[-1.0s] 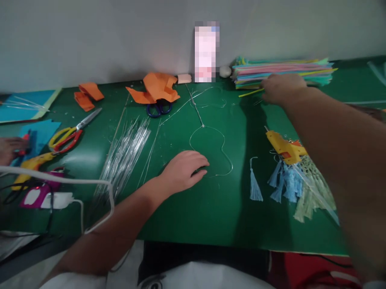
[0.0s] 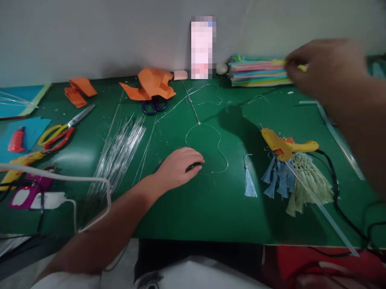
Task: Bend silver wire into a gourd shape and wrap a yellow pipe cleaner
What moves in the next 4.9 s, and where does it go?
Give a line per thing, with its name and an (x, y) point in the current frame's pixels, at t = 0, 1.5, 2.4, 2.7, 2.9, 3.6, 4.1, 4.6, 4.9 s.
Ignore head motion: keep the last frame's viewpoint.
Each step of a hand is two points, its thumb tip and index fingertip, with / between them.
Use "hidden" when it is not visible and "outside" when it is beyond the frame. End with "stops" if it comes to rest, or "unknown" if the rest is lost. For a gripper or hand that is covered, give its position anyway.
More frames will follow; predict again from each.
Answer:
yellow pipe cleaner: (283, 63) (156, 147) (164, 149) (167, 149) (166, 147) (163, 146) (163, 145) (166, 145) (167, 146)
left hand: (201, 166)/(206, 164) (155, 124)/(157, 119) (202, 157)/(205, 155) (206, 159)/(206, 156) (206, 160)/(206, 158) (206, 160)/(207, 160) (208, 161)/(207, 160) stops
right hand: (278, 72)/(274, 67) (215, 172)/(211, 166) (221, 160)/(219, 161) (218, 162)/(216, 162) (217, 162)/(216, 160) (216, 163)/(214, 161) (215, 164)/(213, 161) (215, 164)/(214, 164) (215, 163)/(215, 164)

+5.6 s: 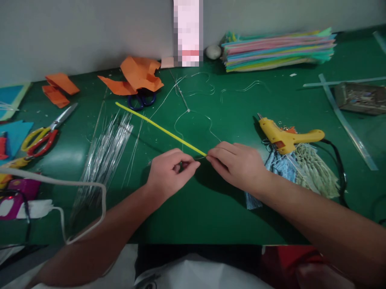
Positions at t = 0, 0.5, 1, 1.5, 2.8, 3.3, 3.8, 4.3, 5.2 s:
yellow pipe cleaner: (162, 129) (156, 112) (141, 124) (142, 113) (148, 83) (155, 105) (160, 112) (152, 106) (156, 118)
left hand: (196, 162)/(191, 166) (200, 156)/(200, 155) (200, 159)/(201, 160) (198, 158)/(200, 160) (199, 158)/(201, 162) (197, 156)/(198, 159) (198, 157)/(198, 160) (198, 157)/(198, 161) (197, 154)/(198, 156)
right hand: (209, 156)/(209, 157) (206, 159)/(206, 160) (206, 161)/(206, 161) (208, 160)/(204, 160) (207, 160)/(205, 161) (210, 158)/(204, 159) (208, 158)/(205, 157) (209, 158)/(204, 159) (202, 163)/(202, 152)

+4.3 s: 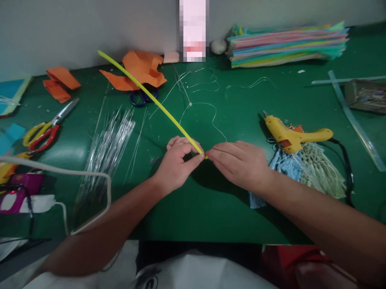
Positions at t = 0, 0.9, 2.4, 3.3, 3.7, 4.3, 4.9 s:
yellow pipe cleaner: (156, 101) (160, 114) (148, 104) (119, 89) (121, 88) (127, 84) (115, 85)
right hand: (213, 156)/(207, 156) (206, 161)/(206, 149) (211, 161)/(212, 159) (210, 156)/(210, 159) (210, 154)/(211, 159) (213, 157)/(207, 159) (211, 155)/(209, 156)

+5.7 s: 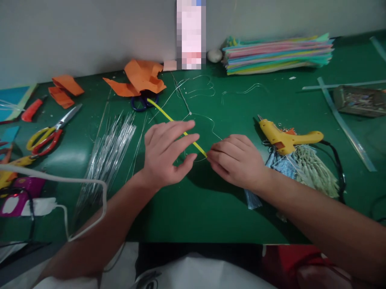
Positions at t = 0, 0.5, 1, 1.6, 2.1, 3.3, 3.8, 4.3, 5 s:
yellow pipe cleaner: (175, 122) (147, 143) (151, 151) (150, 153) (151, 153) (143, 143) (164, 142) (158, 148) (166, 152)
gourd-shaped silver wire frame: (197, 135) (199, 135) (199, 133) (198, 134) (198, 134) (199, 121) (198, 129) (194, 127) (195, 128)
left hand: (196, 154)/(200, 141) (199, 159)/(202, 154) (198, 160)/(202, 156) (196, 157)/(201, 156) (198, 158)/(203, 157) (201, 147)/(207, 148) (213, 145)/(216, 146) (203, 145)/(211, 143) (197, 154)/(202, 150)
right hand: (211, 157)/(209, 158) (210, 157)/(210, 156) (212, 155)/(212, 155) (209, 157)/(210, 154) (208, 158)/(209, 157) (210, 158)/(211, 161) (212, 153)/(212, 155) (213, 142)/(209, 148) (217, 140)/(213, 144)

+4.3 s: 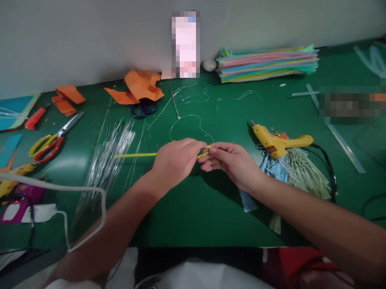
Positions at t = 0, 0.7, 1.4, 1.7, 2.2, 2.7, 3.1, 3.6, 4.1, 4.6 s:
yellow pipe cleaner: (156, 154) (163, 158) (159, 155) (160, 155) (158, 155) (160, 159) (162, 158) (170, 156) (179, 157) (183, 159)
left hand: (199, 151)/(205, 148) (193, 159)/(198, 155) (189, 154)/(192, 154) (188, 153)/(191, 153) (187, 152)/(189, 154) (196, 158)/(197, 158) (198, 158)/(200, 157) (198, 154)/(203, 151) (203, 153)/(206, 150) (203, 153)/(209, 148)
right hand: (207, 148)/(204, 154) (211, 145)/(208, 149) (210, 147)/(209, 150) (211, 147)/(209, 151) (217, 144)/(220, 155) (205, 158)/(202, 155) (206, 158)/(205, 159) (211, 156)/(208, 158) (207, 154)/(208, 154) (210, 148)/(210, 148)

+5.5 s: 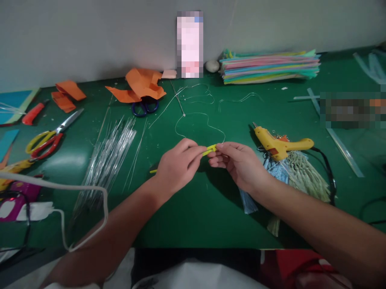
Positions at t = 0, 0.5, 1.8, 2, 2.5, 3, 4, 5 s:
left hand: (199, 155)/(207, 149) (199, 153)/(200, 153) (191, 154)/(195, 154) (191, 156)/(195, 156) (192, 157)/(196, 158) (194, 160)/(199, 161) (192, 158)/(196, 159) (194, 161)/(198, 160)
right hand: (215, 144)/(214, 149) (216, 144)/(215, 148) (211, 155)/(209, 147) (212, 156)/(210, 153) (212, 158)/(209, 154) (210, 161)/(209, 160) (210, 159)/(207, 154) (209, 161)/(207, 158)

